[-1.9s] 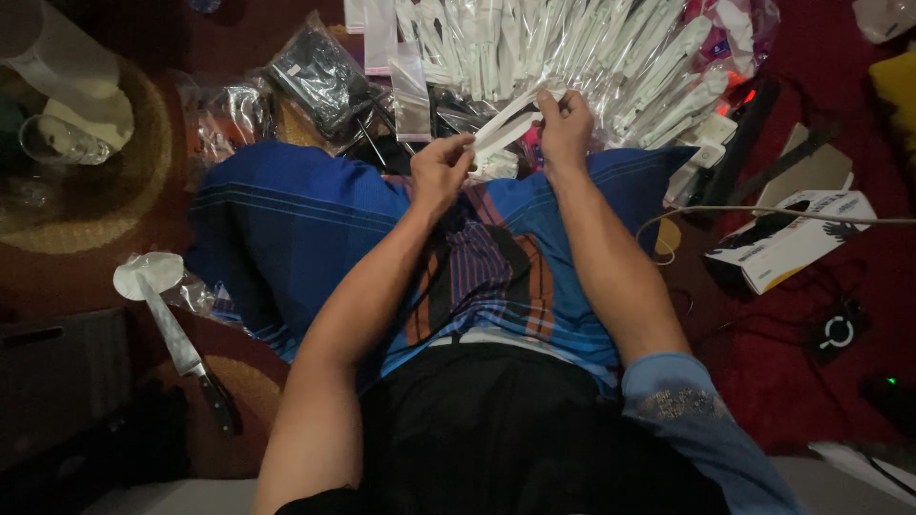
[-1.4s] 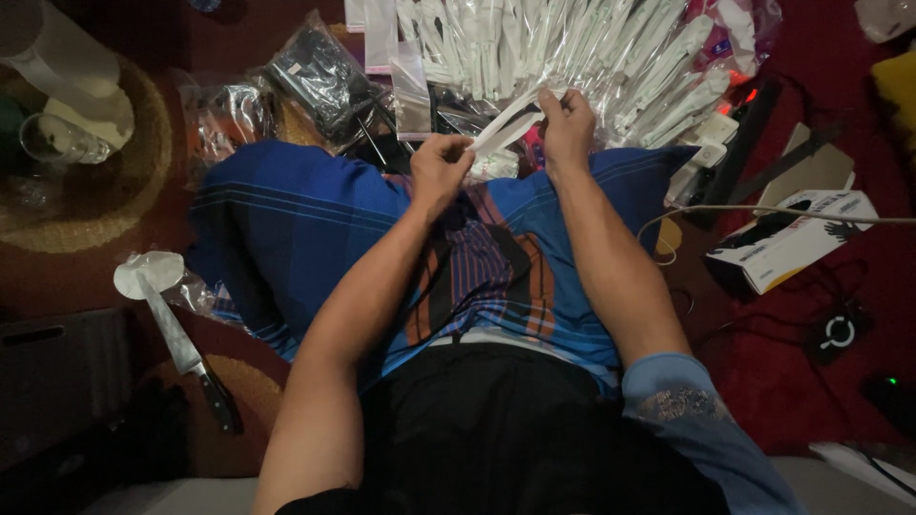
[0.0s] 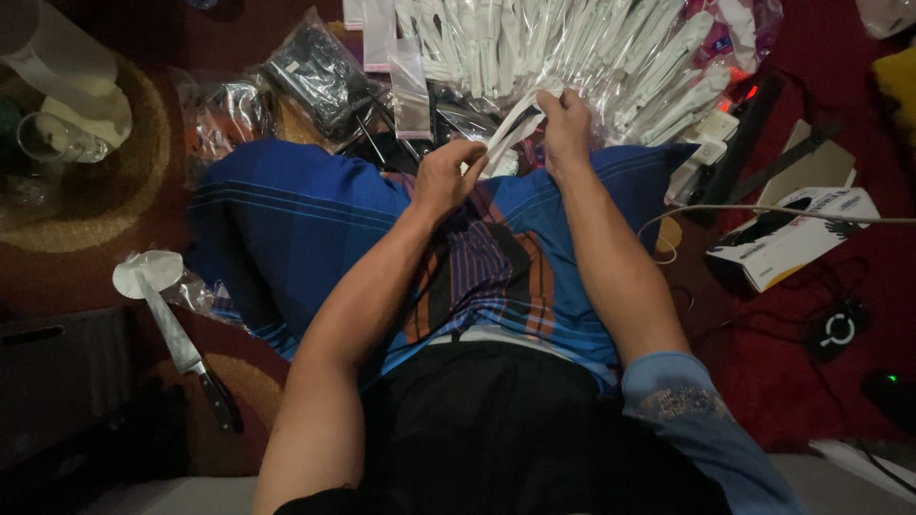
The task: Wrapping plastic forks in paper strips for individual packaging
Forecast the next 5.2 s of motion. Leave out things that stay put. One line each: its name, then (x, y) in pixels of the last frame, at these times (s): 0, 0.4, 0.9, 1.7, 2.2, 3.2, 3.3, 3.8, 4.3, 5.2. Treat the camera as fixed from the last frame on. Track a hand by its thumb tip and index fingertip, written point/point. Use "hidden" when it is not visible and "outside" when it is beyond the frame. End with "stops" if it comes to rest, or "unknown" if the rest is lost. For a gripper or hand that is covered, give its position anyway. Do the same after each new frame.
left hand: (487, 160)/(485, 148) (482, 160)/(489, 145) (469, 147)/(473, 149) (503, 176)/(482, 145) (486, 156)/(483, 152) (471, 164)/(467, 160) (475, 162)/(470, 154) (489, 159)/(482, 176) (479, 148)/(461, 169) (483, 156)/(482, 168)
right hand: (541, 93)/(549, 106) (544, 91)/(547, 98) (546, 99)/(540, 92) (548, 91)/(547, 86) (549, 91)/(544, 92) (533, 96)/(554, 81) (536, 93)/(553, 80) (535, 93)/(544, 81) (532, 92)/(544, 79) (526, 95)/(529, 90)

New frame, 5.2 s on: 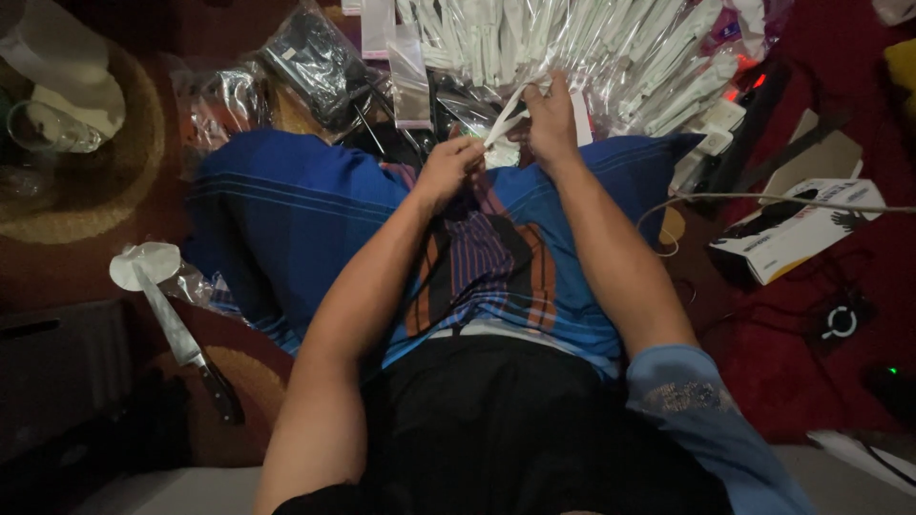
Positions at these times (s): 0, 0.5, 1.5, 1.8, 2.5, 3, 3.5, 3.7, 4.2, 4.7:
white plastic cutlery set with napkin: (507, 116) (508, 111) (461, 88) (457, 85) (458, 86) (460, 87) (459, 89) (459, 87) (456, 86) (488, 107)
thin white paper-wrapped toothpick: hidden hidden hidden hidden hidden hidden (518, 139) (521, 137) (522, 100) (485, 113)
left hand: (484, 146)/(482, 159) (482, 142)/(483, 155) (447, 120)/(457, 122) (445, 118)/(455, 124) (446, 119)/(455, 124) (446, 119)/(454, 121) (446, 120)/(455, 124) (446, 121)/(455, 126) (442, 120)/(454, 131) (473, 138)/(478, 150)
right hand: (528, 83)/(531, 78) (531, 82)/(531, 80) (508, 159)/(509, 154) (511, 150)/(511, 148) (515, 162)/(515, 150) (518, 158)/(516, 145) (525, 130)/(527, 119) (524, 128)/(538, 115) (553, 93)/(561, 81) (500, 122)/(510, 97)

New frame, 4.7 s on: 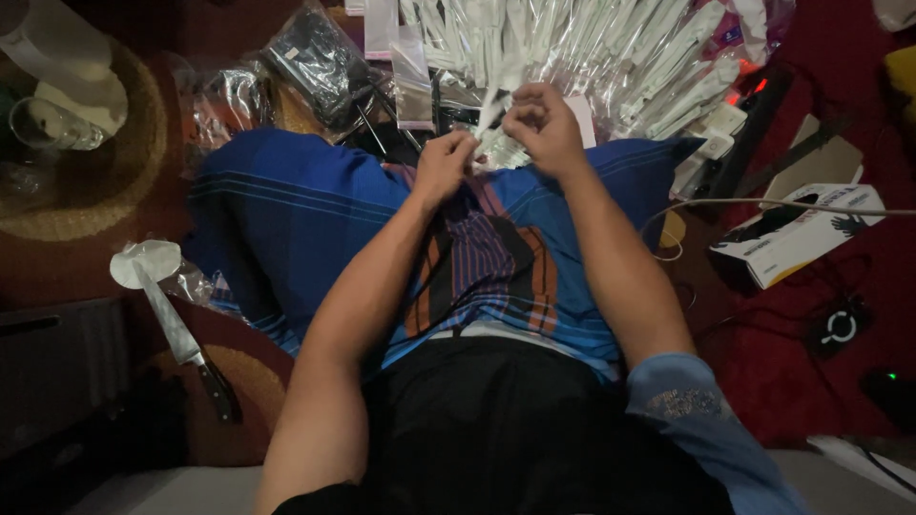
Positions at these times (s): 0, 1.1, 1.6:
thin white paper-wrapped toothpick: (488, 114) (487, 136) (487, 132)
left hand: (475, 139)/(481, 151) (482, 147)/(495, 149) (492, 154)/(488, 166)

